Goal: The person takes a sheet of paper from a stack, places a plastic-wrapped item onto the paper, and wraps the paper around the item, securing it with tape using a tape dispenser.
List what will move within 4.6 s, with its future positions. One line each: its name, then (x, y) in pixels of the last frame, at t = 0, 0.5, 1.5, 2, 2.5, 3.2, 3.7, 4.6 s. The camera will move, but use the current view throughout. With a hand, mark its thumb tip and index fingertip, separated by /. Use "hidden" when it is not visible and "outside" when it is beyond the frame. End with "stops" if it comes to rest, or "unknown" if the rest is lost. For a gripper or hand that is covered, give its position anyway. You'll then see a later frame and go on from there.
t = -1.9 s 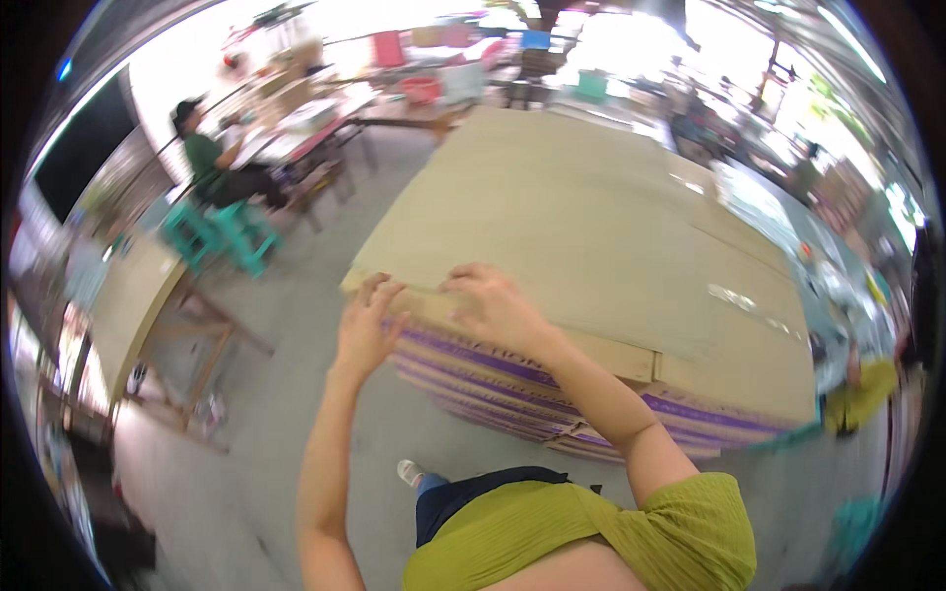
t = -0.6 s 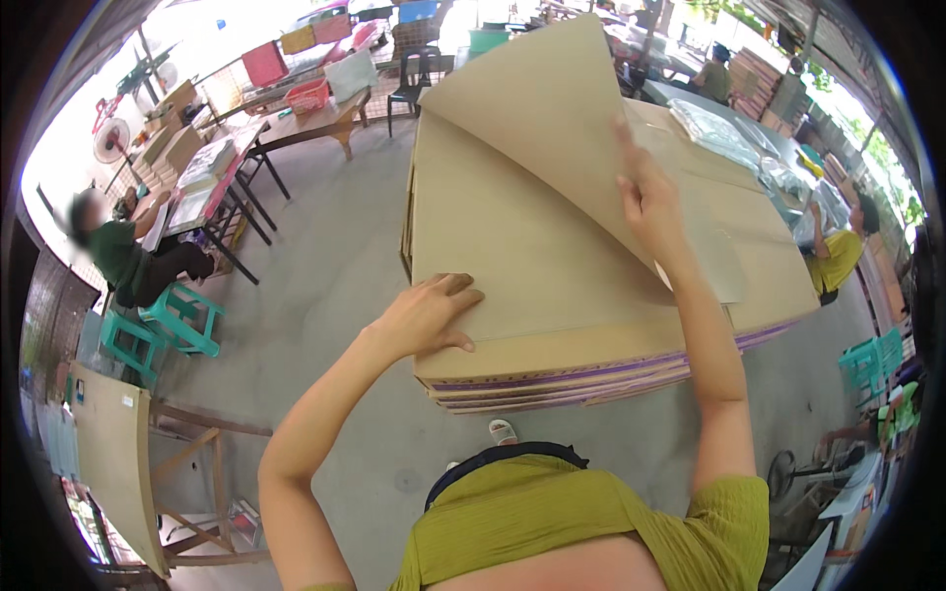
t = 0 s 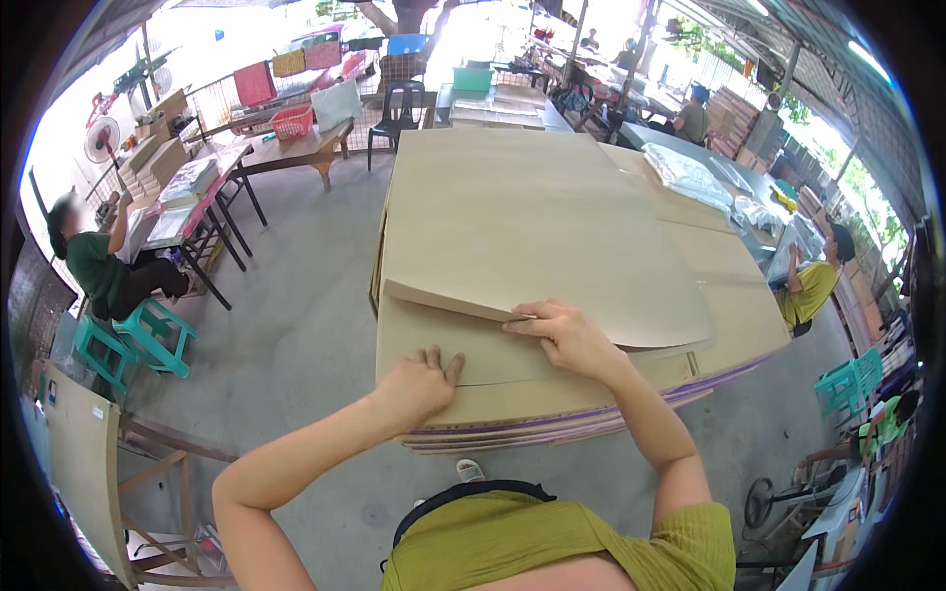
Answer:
large brown paper sheets: (532, 229) (534, 232) (538, 241) (524, 247) (518, 245) (538, 247) (523, 255) (550, 238)
left hand: (428, 391)/(449, 352) (430, 354)/(430, 341) (428, 368)/(435, 355) (437, 343)/(458, 321) (433, 347)/(435, 338) (465, 347)/(474, 332) (449, 348)/(447, 344) (378, 198)/(413, 221)
right hand: (548, 335)/(513, 329) (520, 367)/(516, 332) (571, 307)/(545, 275) (539, 329)/(527, 312) (530, 341)/(518, 324) (571, 322)/(557, 305) (533, 346)/(520, 322) (645, 353)/(622, 335)

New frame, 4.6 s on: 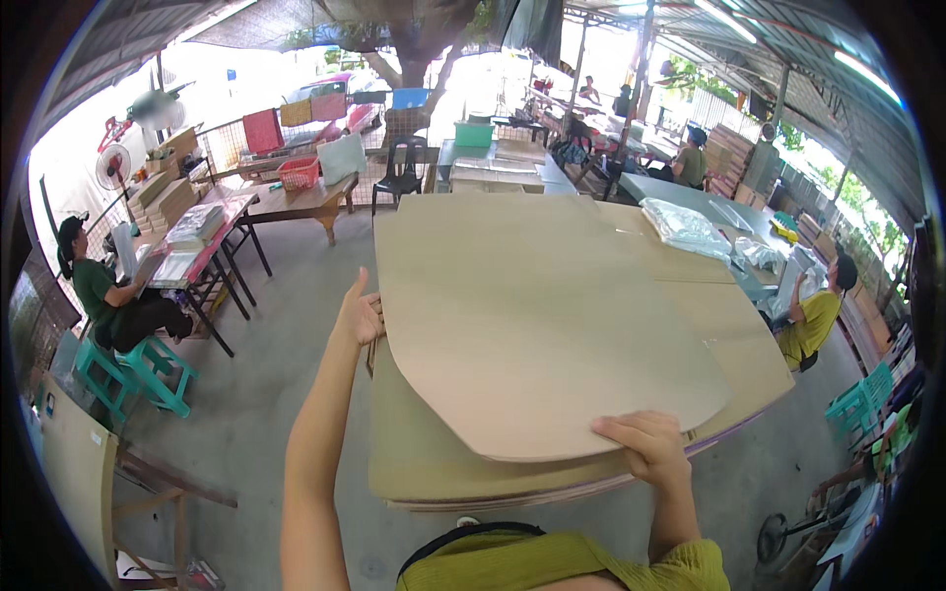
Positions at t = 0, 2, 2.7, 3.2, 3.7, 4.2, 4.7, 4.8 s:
large brown paper sheets: (532, 318) (66, 387) (62, 431) (66, 447) (69, 461) hidden hidden hidden
right hand: (625, 436)/(600, 422) (83, 337)/(76, 341) (75, 381)/(70, 387) (64, 388)/(60, 395) (53, 401)/(50, 401) unknown

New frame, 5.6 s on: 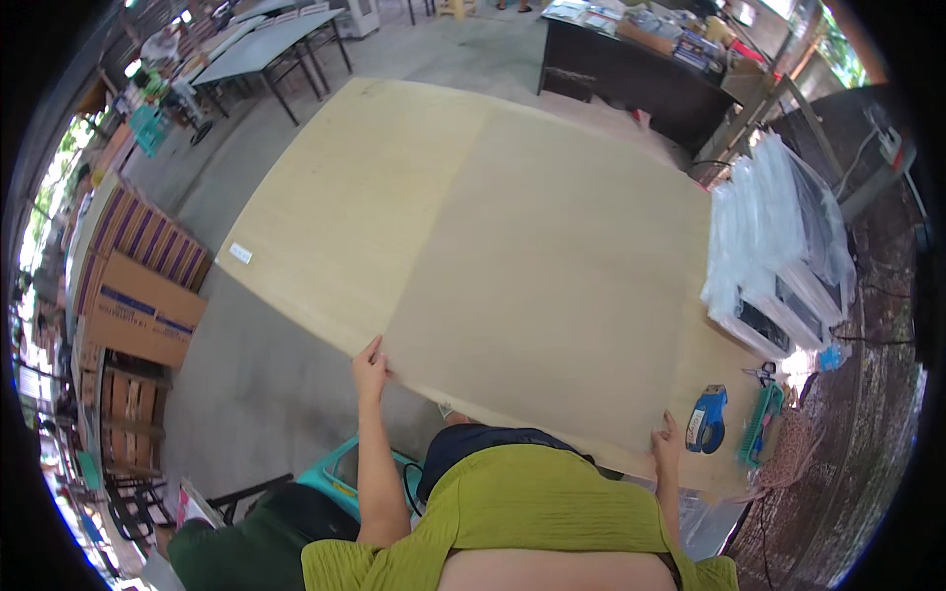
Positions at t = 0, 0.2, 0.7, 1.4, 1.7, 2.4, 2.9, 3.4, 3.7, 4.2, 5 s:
blue tape dispenser: (707, 420) (707, 420) (707, 420) (707, 420) (707, 420) (707, 420) (707, 420) (707, 420) (720, 430) (722, 438) (722, 438)
left hand: (383, 354)/(379, 333) (383, 335)/(382, 316) (380, 325)/(381, 308) (376, 324)/(377, 301) (380, 321)/(380, 299) (374, 319)/(374, 296) (364, 318)/(366, 296) (378, 323)/(362, 292) (530, 371)/(543, 328) (752, 338)/(781, 300) (779, 241)/(755, 245)
right hand: (653, 435)/(666, 411) (648, 435)/(663, 411) (642, 430)/(659, 408) (639, 436)/(655, 409) (636, 429)/(655, 406) (637, 427)/(655, 405) (633, 429)/(651, 403) (663, 430)/(696, 409) (700, 441)/(728, 425) (784, 361)/(802, 348) (827, 284)/(820, 297)

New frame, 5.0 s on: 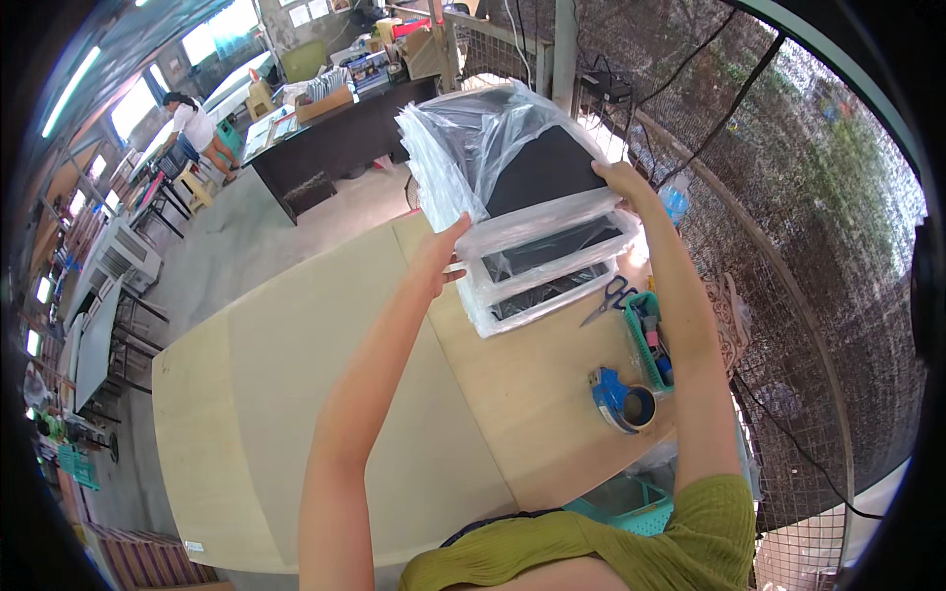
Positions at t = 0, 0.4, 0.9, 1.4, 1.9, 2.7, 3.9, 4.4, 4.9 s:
bundle of plastic-wrapped black boards: (510, 163) (512, 165) (502, 166) (514, 165) (492, 189) (515, 283) (313, 451) stops
left hand: (468, 213)/(465, 232) (478, 205)/(476, 223) (452, 195)/(453, 214) (476, 184)/(468, 203) (442, 225)/(438, 250) (378, 204)/(424, 223) (251, 504)/(234, 469) (236, 493)/(213, 454) (245, 498)/(221, 454)
right hand: (591, 162)/(602, 177) (593, 165)/(601, 180) (584, 180)/(590, 196) (604, 174)/(608, 184) (524, 313)/(499, 311) (652, 377)/(640, 353) (439, 421)/(450, 377) (436, 416)/(451, 381) (428, 403)/(439, 367)

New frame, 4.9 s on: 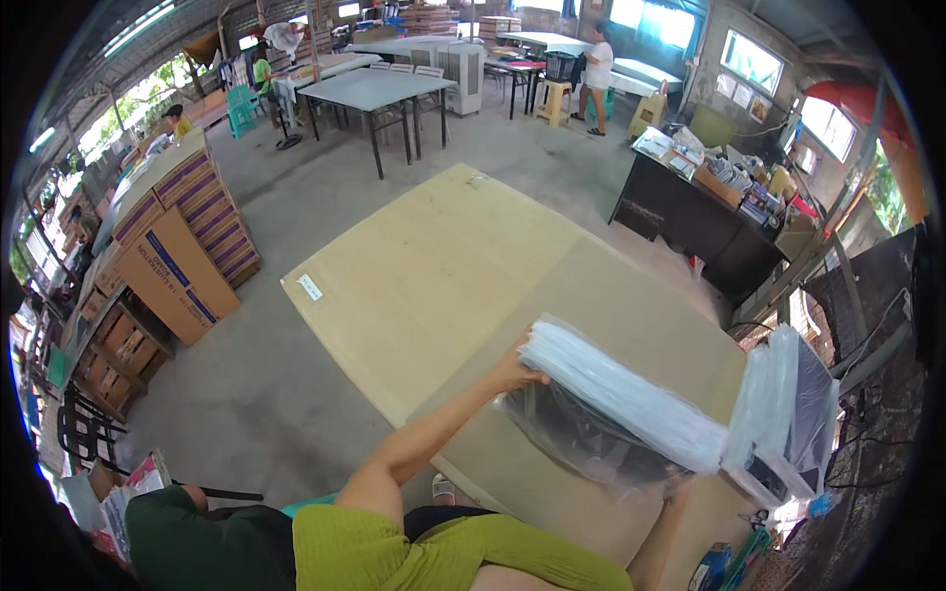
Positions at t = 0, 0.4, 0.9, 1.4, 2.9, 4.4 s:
bundle of plastic-wrapped black boards: (613, 411) (622, 408) (617, 412) (605, 417) (618, 414) (614, 378)
left hand: (552, 381)/(550, 326) (612, 440)/(666, 350) (600, 435)/(633, 381) (597, 436)/(630, 382) (550, 381)/(547, 348) (578, 325)/(551, 341)
right hand: (671, 461)/(692, 450) (681, 466)/(697, 451) (679, 456)/(739, 369) (640, 463)/(684, 401) (698, 459)/(693, 449) (684, 406)/(702, 401)

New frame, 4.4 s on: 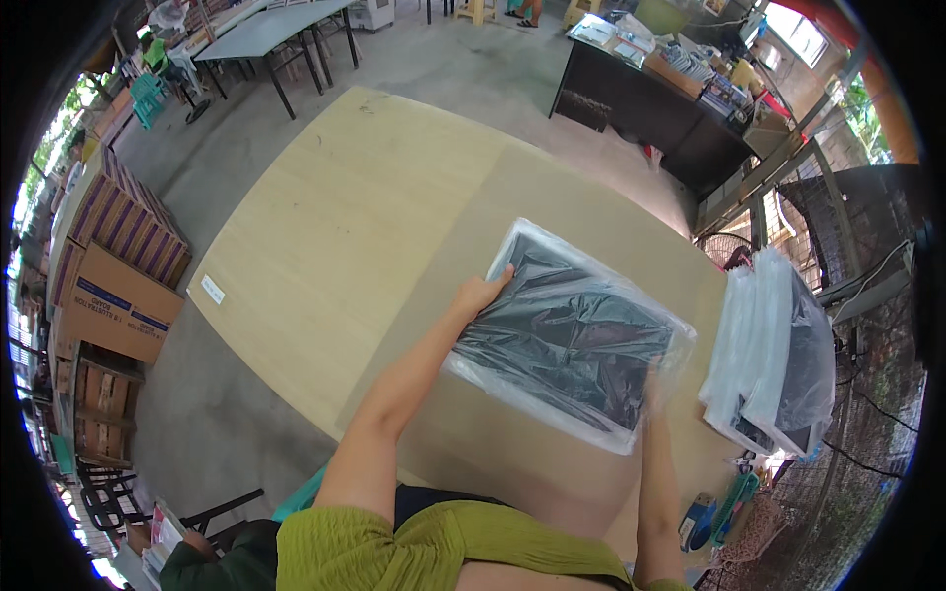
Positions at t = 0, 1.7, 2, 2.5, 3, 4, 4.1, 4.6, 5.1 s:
large brown paper sheets: (540, 340) (540, 340) (540, 340) (540, 340) (548, 374) (523, 381) (527, 384) (514, 373) (514, 373)
bundle of plastic-wrapped black boards: (569, 332) (575, 326) stops
left hand: (516, 272)/(488, 289) (443, 291)/(447, 295) (446, 291)/(448, 294) (452, 293)/(454, 294) (436, 493)/(479, 462) (457, 475)/(485, 462) (458, 476)/(483, 465) (472, 337)/(470, 327) (487, 335)/(485, 324)
right hand: (660, 357)/(681, 348) (610, 387)/(609, 398) (614, 383)/(612, 397) (613, 379)/(612, 392) (576, 488)/(591, 476) (614, 451)/(630, 437) (652, 426)/(651, 423) (678, 398)/(656, 396) (673, 403)/(661, 392)

